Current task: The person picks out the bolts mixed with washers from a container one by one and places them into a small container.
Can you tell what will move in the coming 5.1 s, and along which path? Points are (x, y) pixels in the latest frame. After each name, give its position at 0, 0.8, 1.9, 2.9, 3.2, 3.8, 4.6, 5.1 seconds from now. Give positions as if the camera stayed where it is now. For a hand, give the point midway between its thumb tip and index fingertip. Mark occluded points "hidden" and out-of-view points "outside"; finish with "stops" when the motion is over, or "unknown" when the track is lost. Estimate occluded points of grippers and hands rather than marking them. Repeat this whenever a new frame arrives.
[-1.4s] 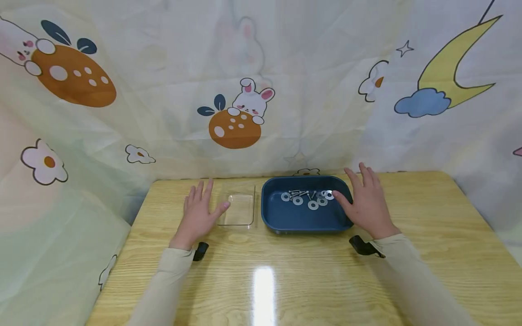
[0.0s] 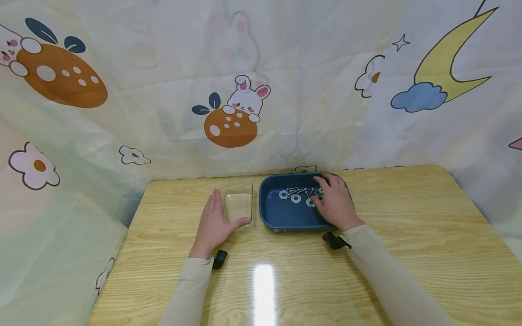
short metal bolt: (312, 192) hidden hidden (311, 194) (308, 192) (300, 191) (285, 193) (270, 195)
right hand: (316, 187) (312, 192) (315, 197) (312, 195) (309, 193) (300, 191) (284, 193) (270, 196)

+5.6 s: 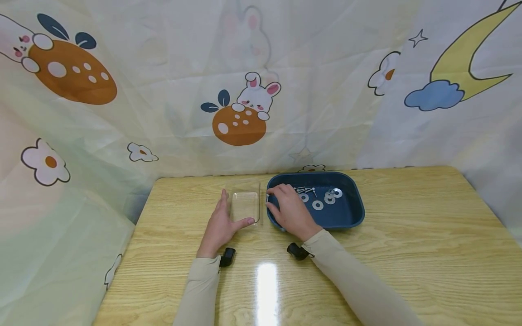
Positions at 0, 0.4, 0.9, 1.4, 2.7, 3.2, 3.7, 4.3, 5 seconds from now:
short metal bolt: (268, 198) (262, 201) (258, 202) (257, 202) (243, 211) stops
right hand: (268, 199) (261, 201) (256, 203) (255, 204) (259, 203) (269, 199) (280, 196) (293, 194) (305, 191)

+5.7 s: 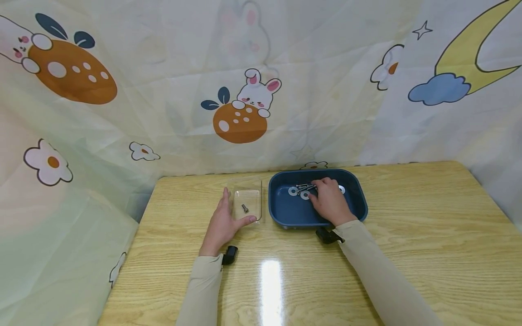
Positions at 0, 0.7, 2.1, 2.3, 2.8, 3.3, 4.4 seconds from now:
slim metal bolt: hidden hidden (316, 194) (315, 195) (314, 193) (313, 191) (300, 191)
right hand: (313, 189) (316, 192) (319, 196) (319, 196) (318, 193) (316, 191) (303, 190)

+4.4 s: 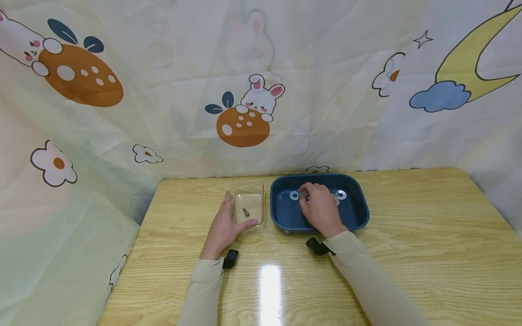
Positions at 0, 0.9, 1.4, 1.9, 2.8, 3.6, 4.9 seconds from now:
slim metal bolt: (302, 195) (287, 197) (277, 199) (268, 200) (260, 203) (256, 208) (241, 220)
right hand: (304, 194) (287, 197) (277, 200) (268, 202) (258, 205) (256, 210) (266, 202)

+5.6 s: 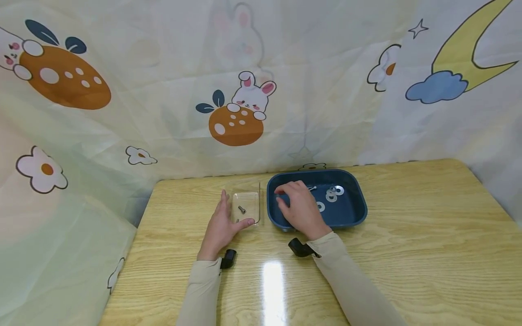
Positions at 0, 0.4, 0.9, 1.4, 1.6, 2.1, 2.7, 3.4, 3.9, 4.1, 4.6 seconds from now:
long metal bolt: (312, 188) hidden hidden hidden hidden hidden hidden (310, 198) (311, 200) (311, 197) (310, 193)
right hand: (277, 197) (285, 194) (297, 190) (303, 191) (305, 193) (307, 194) (308, 195) (313, 199) (316, 200) (315, 197) (313, 194)

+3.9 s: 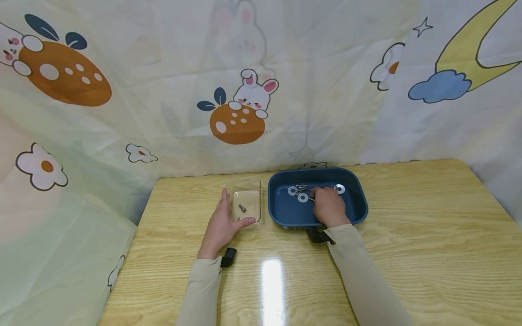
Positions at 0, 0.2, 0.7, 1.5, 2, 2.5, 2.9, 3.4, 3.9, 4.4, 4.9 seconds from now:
long metal bolt: (312, 199) (312, 197) (311, 192) (311, 187) (303, 188) (296, 190) (289, 192) (279, 194) (268, 197) (258, 199) (253, 200)
right hand: (317, 199) (316, 196) (314, 193) (311, 186) (302, 187) (294, 190) (287, 193) (278, 196) (267, 197) (256, 201) (252, 203)

